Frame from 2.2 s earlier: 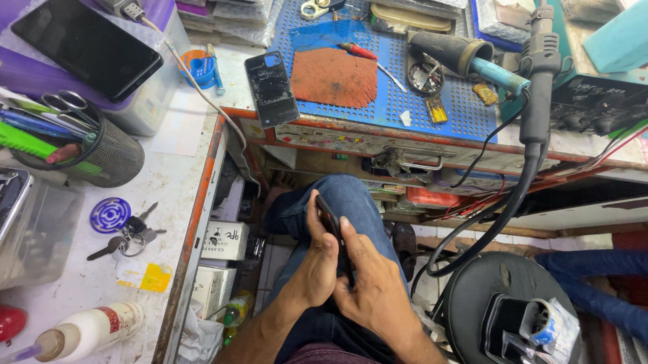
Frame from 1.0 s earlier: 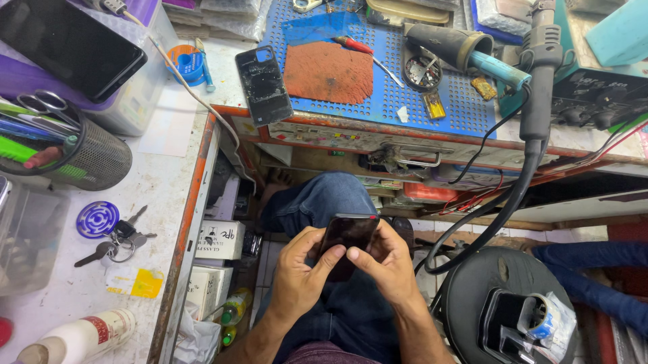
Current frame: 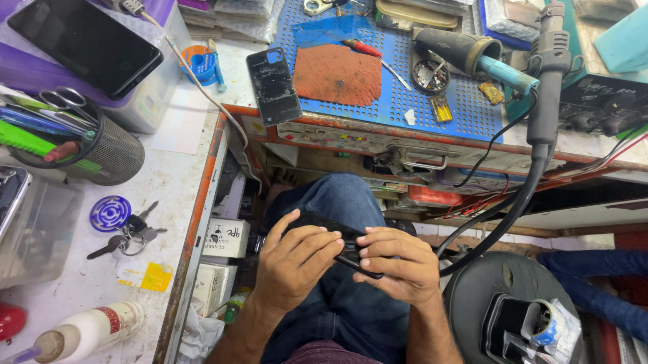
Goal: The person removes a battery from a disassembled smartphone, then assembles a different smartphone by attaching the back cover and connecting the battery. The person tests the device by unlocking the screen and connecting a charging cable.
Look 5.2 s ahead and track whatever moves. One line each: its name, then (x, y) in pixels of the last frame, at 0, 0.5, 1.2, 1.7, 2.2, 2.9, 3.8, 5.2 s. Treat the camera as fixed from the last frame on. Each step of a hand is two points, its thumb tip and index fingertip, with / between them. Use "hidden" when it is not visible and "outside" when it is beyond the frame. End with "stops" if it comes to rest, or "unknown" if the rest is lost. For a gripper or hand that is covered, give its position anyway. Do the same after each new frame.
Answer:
black smartphone with red tab: (342, 244) (337, 232) (351, 262) (342, 222) (334, 221) (341, 222) (335, 228) (331, 228)
left hand: (337, 256)/(339, 243) (336, 253)/(339, 240) (348, 276)/(341, 248) (335, 244)/(336, 241) (331, 235)/(314, 198) (334, 241)/(317, 196) (291, 227)/(335, 206) (288, 226)/(338, 211)
right hand: (353, 279)/(365, 261) (356, 269)/(348, 255) (365, 269)/(373, 244) (347, 242)/(349, 226) (350, 225)/(369, 197) (359, 225)/(378, 199) (369, 223)/(369, 203) (371, 229)/(362, 201)

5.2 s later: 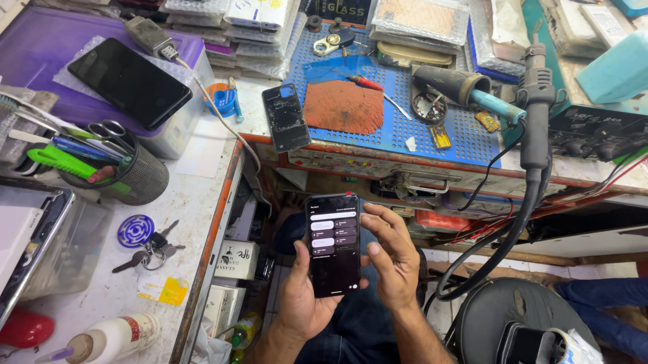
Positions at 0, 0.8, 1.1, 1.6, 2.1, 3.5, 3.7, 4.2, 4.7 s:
black smartphone with red tab: (334, 245) (315, 222) (315, 221) (319, 219) stops
left hand: (294, 242)/(341, 229) (274, 226)/(323, 210) (275, 225)/(322, 209) (277, 221)/(326, 205) stops
right hand: (372, 245)/(364, 219) (350, 277)/(346, 267) (360, 281)/(356, 272) (349, 280)/(347, 262) (339, 292)/(333, 277) (346, 283)/(341, 262) (344, 285)/(338, 267) (339, 282)/(333, 259) (334, 283)/(329, 258)

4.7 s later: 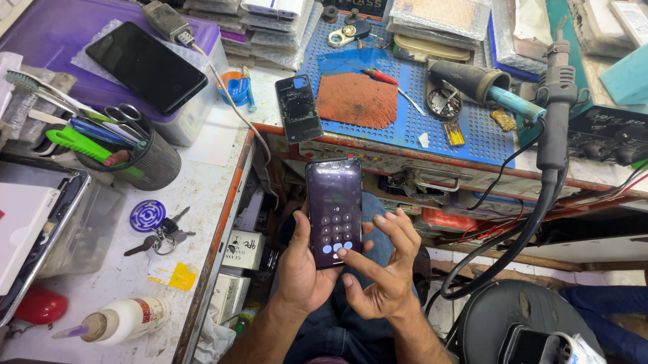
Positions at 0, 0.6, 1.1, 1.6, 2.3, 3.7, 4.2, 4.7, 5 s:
right hand: (346, 276)/(342, 251) (354, 275)/(351, 252) (357, 273)/(354, 248) (370, 274)/(370, 249) (384, 269)/(388, 232) (389, 241)/(381, 211) (388, 282)/(374, 259) (373, 284)/(365, 263) (383, 293)/(375, 273)

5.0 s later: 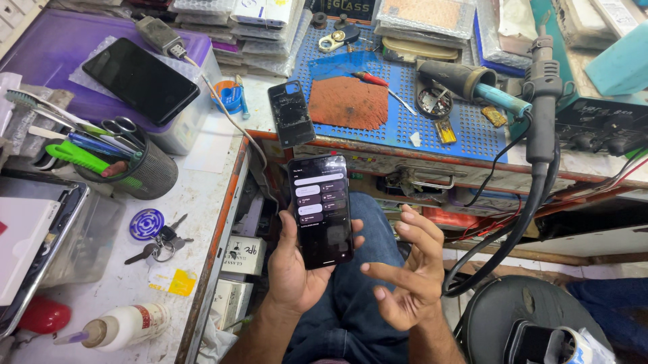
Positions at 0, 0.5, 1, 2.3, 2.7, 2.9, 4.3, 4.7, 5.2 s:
black smartphone with red tab: (322, 211) (324, 211) (325, 208) (311, 210) (343, 229) (351, 238) (352, 237) (354, 236) (358, 237)
red multi-head charging cable: (509, 216) (509, 216) (509, 216) (509, 216) (509, 216) (509, 216) outside outside (569, 223)
left hand: (281, 213)/(329, 196) (281, 211)/(327, 195) (282, 209)/(330, 195) (281, 211)/(316, 195) (318, 224)/(345, 214) (328, 230)/(353, 225) (328, 227)/(360, 230) (331, 226)/(363, 229) (336, 227)/(368, 229)
right hand: (374, 288)/(366, 269) (357, 267)/(351, 231) (341, 259)/(333, 222) (645, 317)/outside (533, 230)/(536, 230) (520, 204)/(532, 200) (519, 194)/(524, 194) (514, 194)/(518, 194) (490, 243)/(483, 244)

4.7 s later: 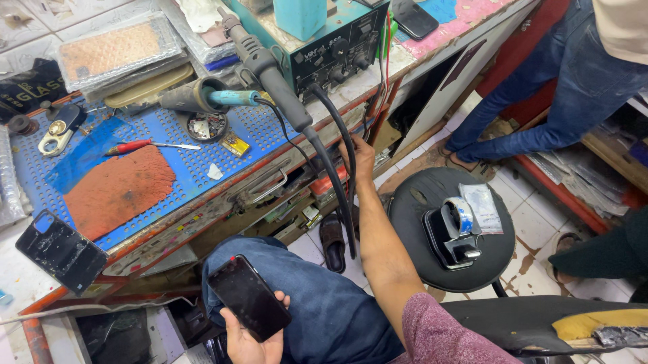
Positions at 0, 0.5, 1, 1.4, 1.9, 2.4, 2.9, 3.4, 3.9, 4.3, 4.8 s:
black smartphone with red tab: (249, 297) (251, 298) (251, 302) (252, 302) (247, 295) (223, 293) (171, 332) (178, 338) (182, 336) (192, 336) (195, 337)
red multi-head charging cable: (377, 119) (368, 156) (354, 200) (350, 220) (387, 195) (389, 201) (314, 303) (296, 317) (270, 351) outside outside
left hand: (220, 313)/(252, 284) (222, 312)/(254, 282) (222, 316)/(253, 288) (223, 314)/(258, 289) (218, 313)/(247, 280) (189, 319)/(223, 281) outside/(170, 318) outside/(185, 322) outside/(182, 318) outside/(192, 312) outside/(193, 313)
right hand: (342, 142)/(346, 139) (366, 185)/(362, 189) (334, 285)/(348, 274) (337, 257)/(350, 248) (391, 167)/(387, 168) (381, 225)/(417, 146) (322, 326)/(318, 281) outside (287, 343)/(278, 344) (267, 362)/(269, 349) outside/(264, 352)

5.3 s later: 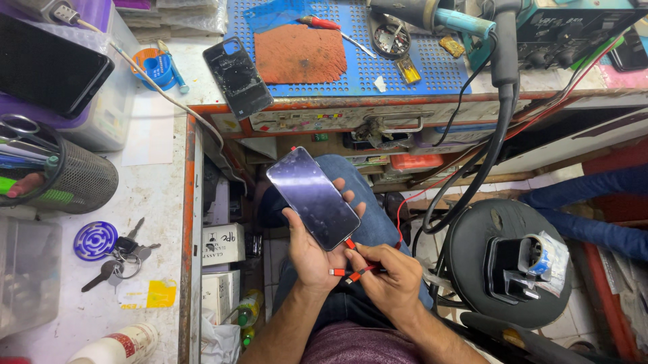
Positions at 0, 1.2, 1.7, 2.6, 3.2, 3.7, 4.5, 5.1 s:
black smartphone with red tab: (313, 198) (263, 193) (265, 192) (267, 194) (275, 199) (296, 204) (302, 206) (290, 206)
red multi-head charging cable: (373, 267) (352, 256) (349, 253) (341, 255) (329, 264) (342, 257) stops
left hand: (281, 211)/(324, 181) (219, 204)/(276, 168) (224, 206)/(277, 167) (224, 208)/(286, 170) (229, 208)/(295, 176) (248, 209)/(312, 187) (255, 211)/(316, 191) (245, 209)/(313, 188)
right hand: (350, 253)/(360, 250) (310, 346)/(294, 334) (311, 342)/(294, 328) (313, 351)/(297, 334) (334, 245)/(331, 230) (334, 185)/(325, 172) (340, 185)/(330, 172) (359, 195)/(357, 174)

